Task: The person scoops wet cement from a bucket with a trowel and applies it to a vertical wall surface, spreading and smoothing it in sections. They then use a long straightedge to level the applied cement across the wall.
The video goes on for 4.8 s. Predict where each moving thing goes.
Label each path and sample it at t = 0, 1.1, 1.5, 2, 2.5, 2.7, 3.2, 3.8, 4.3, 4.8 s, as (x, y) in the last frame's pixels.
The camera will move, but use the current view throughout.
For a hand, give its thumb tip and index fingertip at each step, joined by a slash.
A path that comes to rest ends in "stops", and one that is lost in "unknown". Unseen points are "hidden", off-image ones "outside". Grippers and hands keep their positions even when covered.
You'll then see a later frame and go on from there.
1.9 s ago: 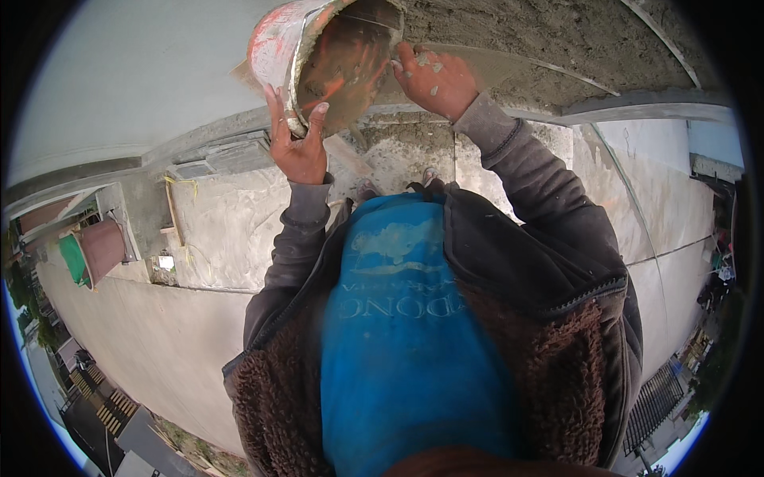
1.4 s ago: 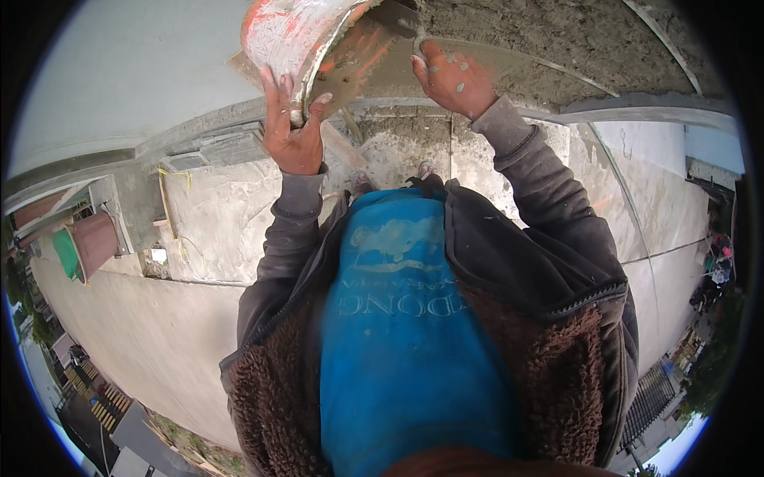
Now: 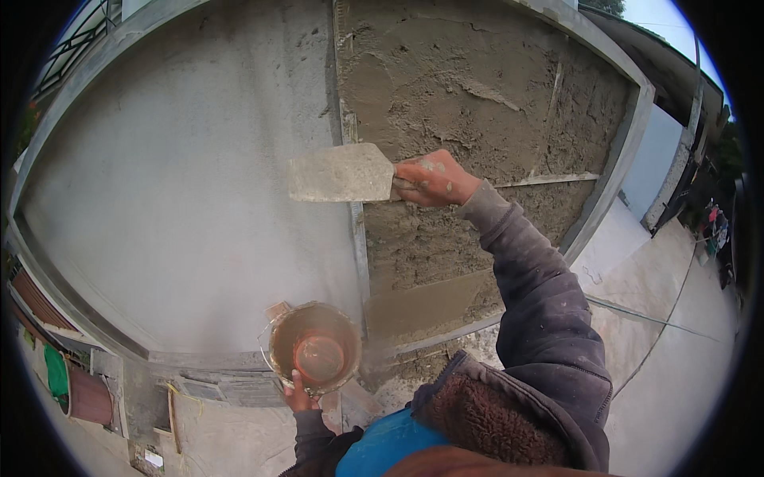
orange cement-stained bucket: (314, 348) (413, 392) (391, 417) (396, 413) (388, 412) stops
wooden-handled steel trowel: (351, 174) (422, 396) (393, 424) (396, 418) (388, 414) (388, 414) (386, 411) (425, 367) (403, 368) (393, 385)
long aluminum straightedge: hidden (345, 349) (345, 349) (354, 343) (400, 381) (396, 419) (378, 433) (384, 382) (384, 386) (386, 389)
left hand: (295, 372)/(288, 366) (405, 411)/(395, 413) (383, 432)/(373, 430) (382, 422)/(371, 421) (360, 432)/(368, 429) (348, 472)/(349, 471) (343, 462)/(336, 454) (375, 396)/(364, 397) (366, 402)/(357, 403) (371, 404)/(361, 410)
right hand: (401, 181)/(399, 157) (448, 386)/(441, 379) (386, 369)/(386, 360) (360, 349)/(359, 341) (433, 348)/(428, 346) (425, 389)/(426, 387) (408, 436)/(409, 425) (454, 396)/(452, 387) (429, 390)/(427, 384) (425, 401)/(420, 393)

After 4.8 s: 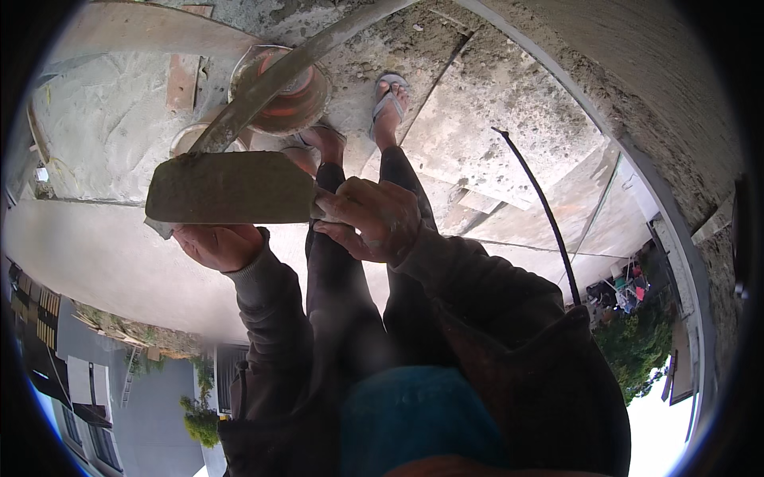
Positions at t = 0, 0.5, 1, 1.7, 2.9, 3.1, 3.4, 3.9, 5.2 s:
wooden-handled steel trowel: (245, 188) (301, 145) (460, 42) (482, 47) (379, 361) (379, 361) hidden hidden hidden
long aluminum straightedge: (267, 86) (265, 99) (269, 107) (281, 103) hidden hidden hidden hidden hidden
left hand: (173, 207)/(162, 180) (196, 221)/(167, 203) (202, 227)/(170, 214) (213, 221)/(176, 217) unknown
right hand: (340, 203)/(342, 172) (378, 203)/(378, 167) (459, 73)/(468, 64) (463, 88)/(469, 81) (674, 395)/(679, 367) unknown

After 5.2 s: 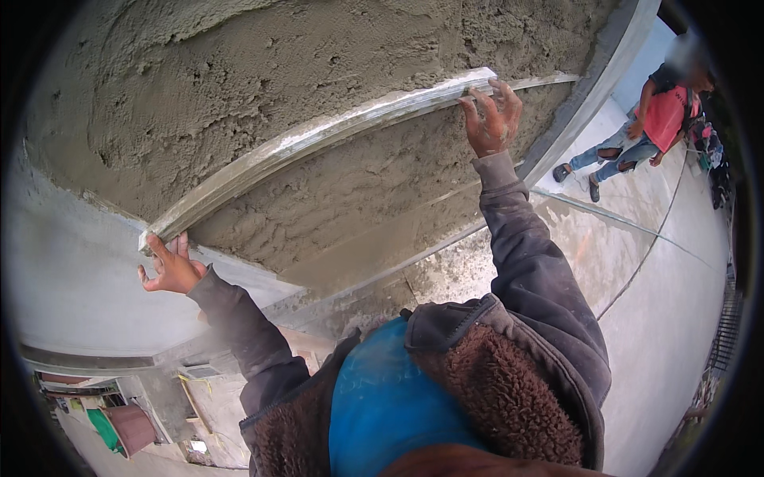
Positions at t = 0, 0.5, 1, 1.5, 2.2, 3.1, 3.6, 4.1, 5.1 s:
long aluminum straightedge: (310, 138) (323, 145) (302, 126) (285, 128) (255, 104) outside hidden hidden hidden
left hand: (152, 234)/(148, 246) (177, 245)/(158, 240) (143, 233)/(129, 227) (140, 235)/(124, 229) (116, 222)/(98, 214) unknown
right hand: (460, 101)/(474, 89) (462, 99)/(459, 89) (472, 68)/(464, 64) (467, 65)/(464, 53) (474, 36)/(469, 24) outside unknown

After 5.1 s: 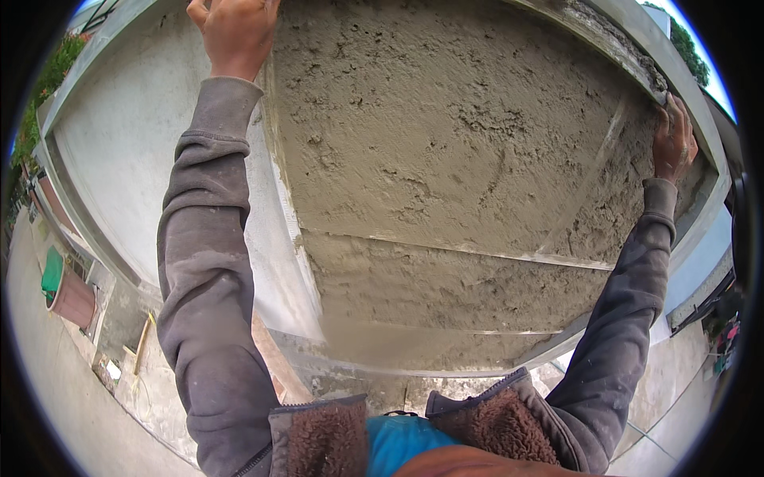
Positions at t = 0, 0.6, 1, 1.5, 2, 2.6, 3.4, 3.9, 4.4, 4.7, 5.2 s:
long aluminum straightedge: (559, 14) (442, 302) (402, 369) (315, 425) (324, 416) (484, 331) (462, 207) (446, 237) (442, 206) (430, 23) (492, 93)
left hand: outside (299, 333)/(284, 324) (338, 402)/(322, 398) (340, 476)/outside (308, 439)/(283, 431) (280, 296)/(242, 292) (262, 176)/(254, 160) (272, 214)/(269, 202) (267, 190)/(262, 175) (237, 39)/(239, 19) (238, 84)/(241, 62)
right hand: (663, 109)/(667, 93) (597, 254)/(608, 241) (489, 332)/(482, 326) (329, 414)/(322, 413) (376, 408)/(366, 407) (601, 346)/(618, 355) (582, 253)/(591, 245) (551, 257)/(554, 247) (569, 236)/(569, 228) (635, 130)/(641, 116) (616, 159)/(618, 144)

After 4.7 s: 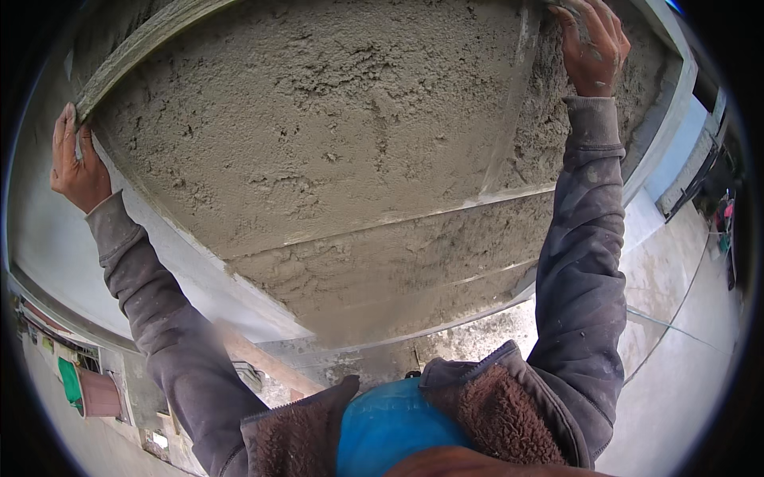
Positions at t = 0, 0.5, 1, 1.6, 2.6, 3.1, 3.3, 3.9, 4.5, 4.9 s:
long aluminum straightedge: (209, 6) (330, 37) outside outside outside (375, 301) (309, 141) outside outside outside
left hand: (81, 126)/(73, 110) (99, 164)/(90, 146) (70, 90)/(64, 70) (69, 88)/(59, 76) (72, 92)/(55, 80) (251, 348)/(242, 330) (113, 259)/(89, 244) unknown
right hand: (559, 18)/outside (544, 59)/(540, 39) outside outside (608, 14)/(624, 4) (501, 267)/(504, 249) (595, 130)/(610, 109) outside outside (632, 41)/(641, 28)

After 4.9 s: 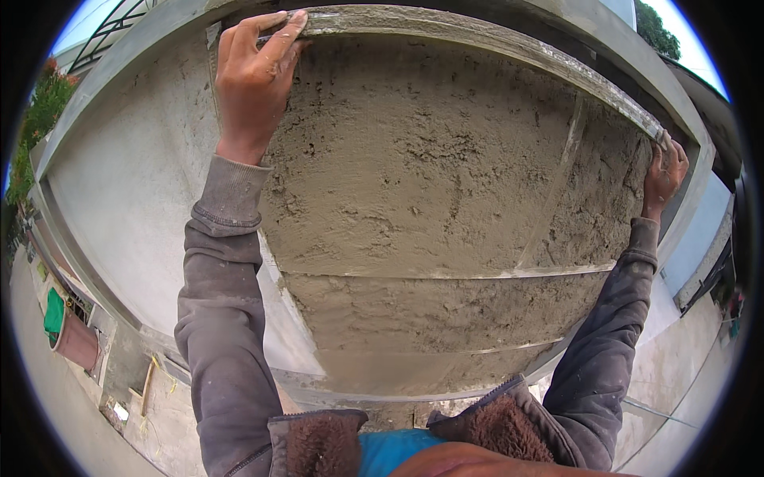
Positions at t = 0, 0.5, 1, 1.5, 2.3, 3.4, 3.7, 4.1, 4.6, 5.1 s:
long aluminum straightedge: (495, 37) (398, 7) (425, 50) (357, 13) (406, 34) (390, 188) (411, 236) (409, 250) (411, 264) (401, 274)
left hand: (285, 45)/(294, 17) (180, 54)/(180, 38) (204, 90)/(204, 71) (182, 69)/(183, 53) (174, 92)/(176, 75) (220, 198)/(217, 187) (234, 241)/(232, 234) (226, 242)/(220, 228) (237, 265)/(232, 253) (240, 272)/(234, 259)
right hand: (654, 140)/(661, 127) (600, 76)/(607, 67) (606, 118)/(609, 105) (606, 87)/(611, 75) (596, 108)/(600, 96) (567, 208)/(567, 196) (545, 251)/(540, 244) (532, 270)/(532, 260) (531, 275)/(526, 264) (522, 281)/(522, 273)

